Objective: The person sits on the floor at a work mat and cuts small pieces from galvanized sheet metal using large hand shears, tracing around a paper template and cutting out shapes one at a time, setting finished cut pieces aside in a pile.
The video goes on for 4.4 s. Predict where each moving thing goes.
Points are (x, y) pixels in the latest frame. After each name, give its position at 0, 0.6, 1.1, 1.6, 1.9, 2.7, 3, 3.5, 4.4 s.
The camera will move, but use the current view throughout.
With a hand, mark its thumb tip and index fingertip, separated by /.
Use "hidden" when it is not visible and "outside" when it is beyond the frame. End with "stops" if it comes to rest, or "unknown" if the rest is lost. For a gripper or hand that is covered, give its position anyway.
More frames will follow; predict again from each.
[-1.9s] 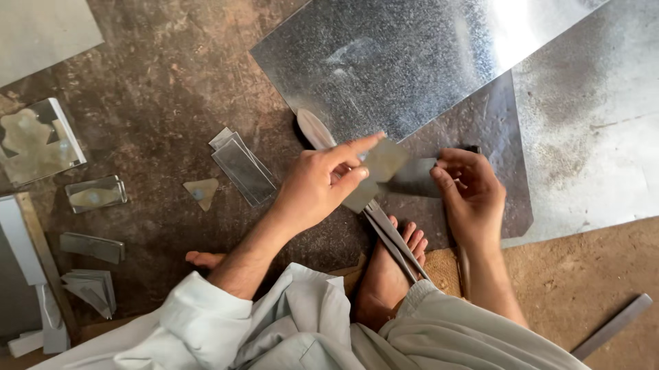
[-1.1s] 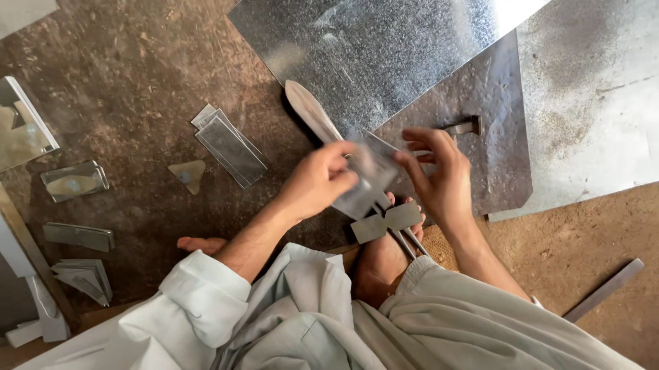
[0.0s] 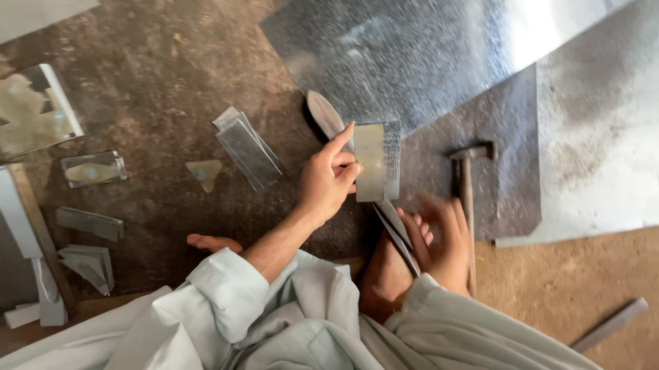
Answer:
notched rectangular template: (370, 162) (287, 48) (338, 96) (338, 96) (338, 96) (349, 124) (284, 124) (300, 187) (320, 199)
large hand shears: (377, 203) (387, 167) (376, 169) (373, 170) (372, 169) (368, 164) (367, 181) (395, 212) (395, 212)
stack of rectangular metal pieces: (247, 149) (247, 149) (247, 149) (247, 149) (247, 149) (247, 149) (247, 149) (247, 149) (304, 154)
rectangular metal piece: (388, 161) (308, 40) (361, 86) (355, 89) (360, 88) (360, 125) (305, 140) hidden hidden
left hand: (360, 167)/(351, 124) (286, 50)/(262, 9) (334, 102)/(318, 67) (334, 102)/(318, 67) (334, 104)/(318, 71) (345, 129)/(330, 97) (283, 126)/(272, 116) (287, 181)/(280, 170) (311, 141)/(304, 123)
right hand: (403, 212)/(426, 190) (401, 221)/(414, 207) (401, 225)/(407, 212) (402, 221)/(408, 214) (404, 220)/(408, 219) (405, 230)/(411, 214) (402, 226)/(406, 221) (375, 140)/(389, 138) (404, 130)/(419, 125)

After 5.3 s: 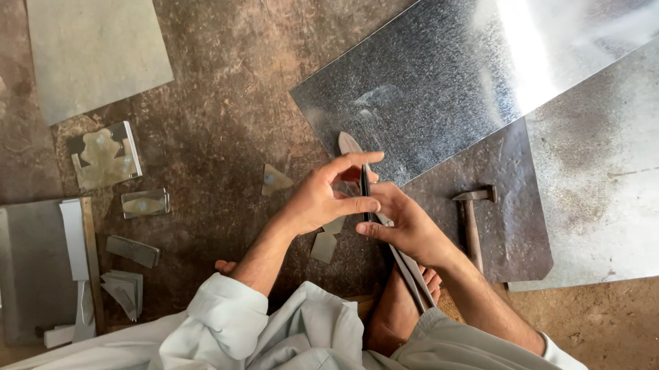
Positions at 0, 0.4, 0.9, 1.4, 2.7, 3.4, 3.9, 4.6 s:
left hand: (375, 206)/(380, 154) (372, 202)/(376, 153) (373, 193)/(375, 151) (373, 193)/(373, 153) (359, 184)/(356, 155) (364, 187)/(361, 157) (365, 185)/(360, 156) (364, 191)/(359, 164)
right hand: (363, 228)/(361, 193) (372, 224)/(363, 193) (377, 219)/(366, 196) (378, 218)/(366, 193) (382, 215)/(372, 193) stops

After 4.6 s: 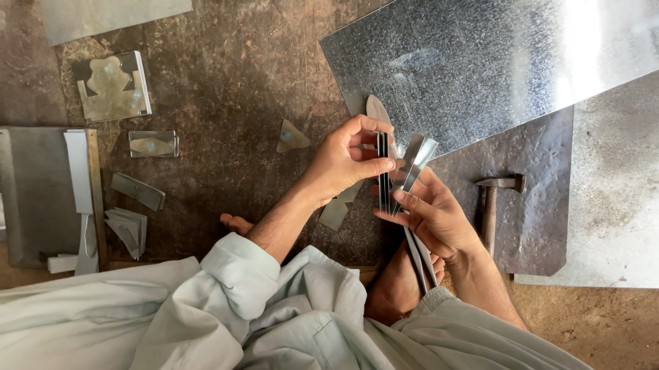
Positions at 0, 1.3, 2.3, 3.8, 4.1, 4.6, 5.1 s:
notched rectangular template: (340, 205) (345, 197) (376, 142) (354, 102) (355, 106) (357, 109) (360, 112)
large hand shears: (402, 203) (462, 229) (405, 196) (403, 204) (391, 180) stops
large galvanized metal sheet: (492, 62) (492, 62) (492, 62) (483, 40) (484, 35) (476, 45) (479, 55)
stack of rectangular metal pieces: (397, 174) (229, 155) stops
left hand: (389, 164)/(388, 134) (339, 219)/(349, 178) (373, 144)/(356, 128) (346, 106)/(334, 75) (347, 110)/(336, 78) (351, 114)/(338, 82) (352, 117)/(339, 88)
right hand: (402, 195)/(398, 165) (442, 250)/(470, 238) (431, 250)/(439, 243) (418, 236)/(424, 235) (421, 229)/(423, 237) stops

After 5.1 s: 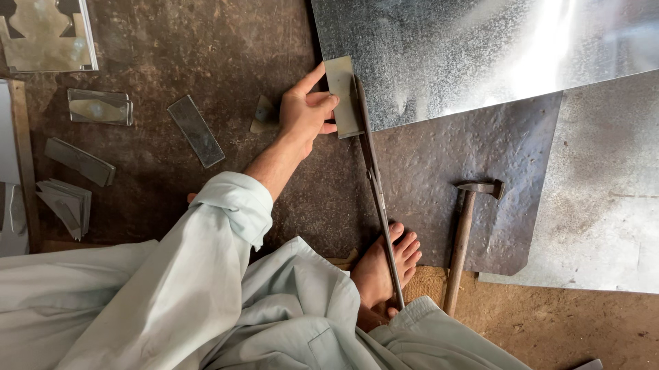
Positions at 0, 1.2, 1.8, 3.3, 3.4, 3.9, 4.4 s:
notched rectangular template: (345, 97) (346, 106) (336, 66) (332, 33) (333, 30) (329, 24) (322, 19)
large hand shears: (374, 175) (372, 155) (372, 155) (378, 145) (379, 145) (374, 122) (385, 171)
large galvanized metal sheet: (489, 51) (490, 45) (481, 56) (485, 42) (491, 39) (498, 31) (516, 34)
galvanized metal strip: hidden hidden (351, 123) (350, 101) (350, 94) (350, 89) (353, 76)
left hand: (335, 100)/(324, 67) (334, 106)/(319, 71) (327, 71)/(313, 37) (322, 35)/(309, 2) (322, 36)/(310, 1) (318, 27)/outside (314, 22)/outside
right hand: (395, 228)/(395, 236) (392, 277)/(401, 266) (390, 280)/(398, 270) (400, 260)/(406, 259) (404, 257)/(411, 250) (395, 235)/(400, 234) (399, 252)/(409, 254)

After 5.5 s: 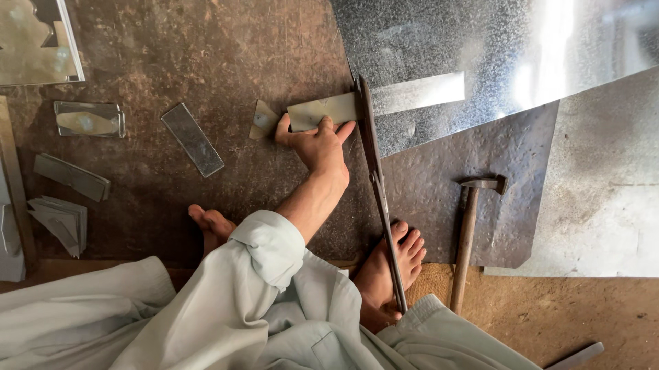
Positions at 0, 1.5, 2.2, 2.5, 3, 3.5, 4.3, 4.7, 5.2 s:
notched rectangular template: (323, 112) (394, 128) (328, 94) (335, 114) (215, 57) (287, 114) (316, 133) (272, 130) (196, 141)
large hand shears: (376, 179) (375, 178) (381, 175) (386, 176) (359, 176) stops
galvanized metal strip: (379, 102) (407, 159) (342, 91) (347, 112) (231, 68) (295, 113) (302, 121) (260, 147) hidden
small metal offcut: hidden hidden hidden (393, 107) (393, 107) (396, 108) outside outside outside
left hand: (326, 121)/(289, 115) (391, 133)/(378, 84) (330, 103)/(297, 97) (342, 118)/(310, 112) (208, 56)/(189, 0) (283, 106)/(271, 66) (308, 140)/(290, 77) (259, 123)/(243, 96) (189, 128)/(153, 103)
right hand: (398, 229)/(394, 237) (414, 227)/(426, 217) (397, 233)/(401, 230) (397, 236)/(404, 228) (413, 226)/(416, 219) (390, 124)/(403, 105) (446, 7)/outside (312, 156)/(307, 118) (222, 168)/(220, 141)

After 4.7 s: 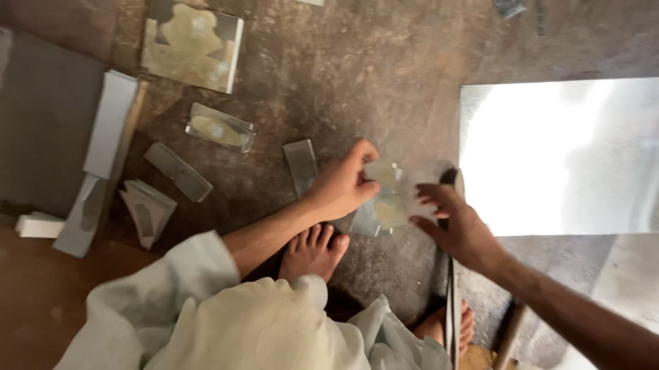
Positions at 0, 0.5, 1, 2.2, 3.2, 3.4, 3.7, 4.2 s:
notched rectangular template: (385, 193) (300, 176) (312, 177) (181, 166) (172, 170) stops
large galvanized metal sheet: (566, 157) (566, 157) (566, 157) (566, 157) (566, 157) (623, 169) (597, 144) (522, 168)
triangular template: (375, 178) (375, 178) (375, 178) (355, 184) (330, 209) (334, 208) (315, 184) (354, 211)
stack of rectangular metal pieces: (302, 166) (304, 178) (313, 177) (189, 181) stops
left hand: (378, 186)/(373, 158) (303, 165)/(285, 136) (306, 182)/(315, 143) (182, 166)/(160, 152) (319, 213)/(319, 199) (323, 212)/(317, 187) (304, 190)/(295, 173) (341, 211)/(336, 199)
right hand: (413, 226)/(417, 192) (317, 207)/(324, 183) (304, 213)/(306, 166) (357, 181)/(371, 165) (477, 251)/(492, 244) (543, 228)/(530, 231) (484, 220)/(484, 246) (463, 259)/(449, 261)

